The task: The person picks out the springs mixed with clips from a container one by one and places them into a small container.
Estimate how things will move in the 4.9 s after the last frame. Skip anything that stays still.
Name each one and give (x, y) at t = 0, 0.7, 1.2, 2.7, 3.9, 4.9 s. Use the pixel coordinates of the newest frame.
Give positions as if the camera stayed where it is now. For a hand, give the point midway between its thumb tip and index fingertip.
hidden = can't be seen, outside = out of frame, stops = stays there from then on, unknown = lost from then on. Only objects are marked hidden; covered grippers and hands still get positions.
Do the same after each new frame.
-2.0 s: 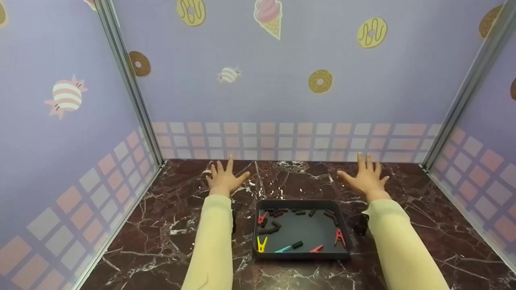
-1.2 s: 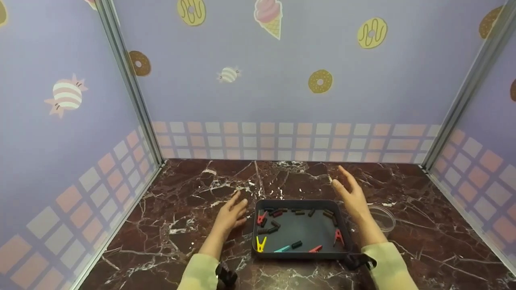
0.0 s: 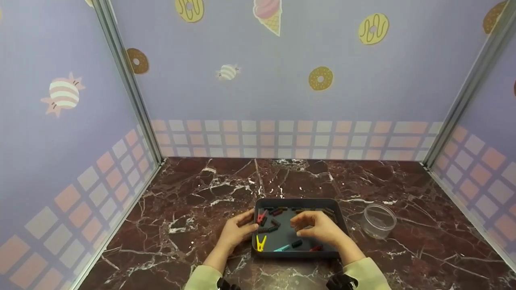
dark coil spring: (297, 244) (294, 244) (294, 243) (301, 233) (327, 216) (361, 210)
right hand: (291, 224) (291, 238) (292, 240) (298, 231) (324, 214) (358, 207)

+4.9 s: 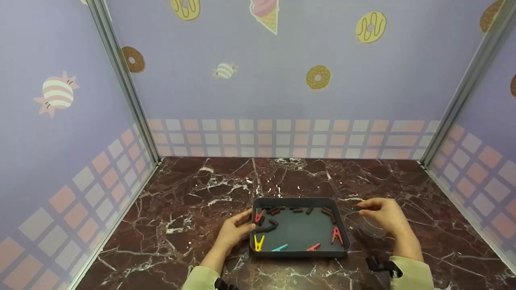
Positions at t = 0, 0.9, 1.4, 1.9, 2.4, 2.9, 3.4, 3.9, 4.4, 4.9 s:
dark coil spring: (359, 209) (370, 212) (370, 213) hidden hidden hidden hidden hidden hidden hidden
right hand: (356, 206) (368, 210) (368, 210) (368, 210) (365, 209) (353, 206) (332, 206) (307, 213) (284, 220) (270, 221)

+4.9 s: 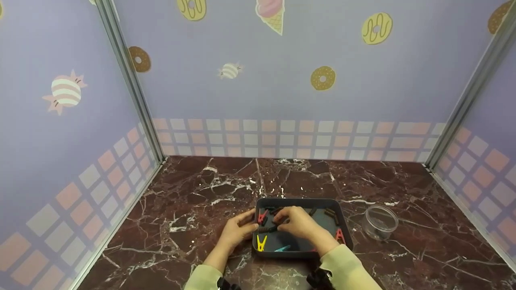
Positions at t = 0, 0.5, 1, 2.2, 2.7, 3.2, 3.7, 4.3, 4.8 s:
dark coil spring: (272, 229) (271, 230) (272, 230) (296, 220) (306, 217) (323, 209) (342, 204) (363, 204) (374, 208)
right hand: (273, 222) (269, 225) (271, 227) (293, 218) (303, 213) (320, 206) (339, 202) (360, 202) (370, 206)

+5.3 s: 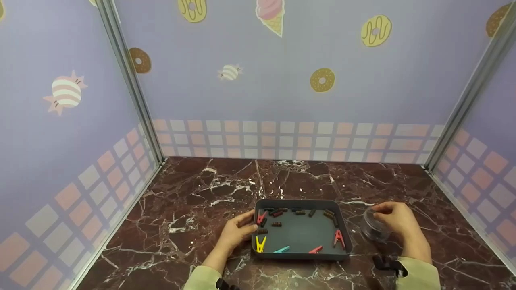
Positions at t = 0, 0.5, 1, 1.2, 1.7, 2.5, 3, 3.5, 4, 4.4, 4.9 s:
right hand: (370, 209) (369, 209) (364, 207) (358, 206) (341, 202) (317, 205) (296, 210) (275, 214) (263, 218) (260, 223) (258, 228)

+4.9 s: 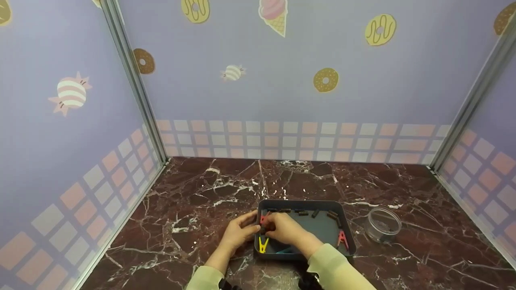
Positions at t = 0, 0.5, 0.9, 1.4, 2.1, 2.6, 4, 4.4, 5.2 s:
dark coil spring: (264, 233) (265, 233) (267, 230) (277, 226) (289, 222) (299, 219) (341, 206) (354, 205) (375, 209)
right hand: (261, 228) (260, 230) (265, 227) (274, 223) (285, 219) (296, 216) (339, 203) (350, 203) (372, 208)

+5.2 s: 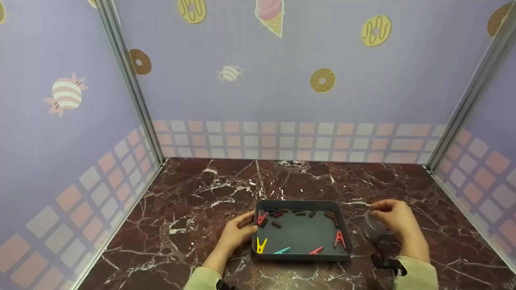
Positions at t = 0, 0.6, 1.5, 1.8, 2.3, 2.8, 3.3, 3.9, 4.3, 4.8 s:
right hand: (368, 207) (370, 210) (370, 210) (369, 209) (364, 206) (352, 202) (338, 200) (324, 200) (313, 202) (295, 205)

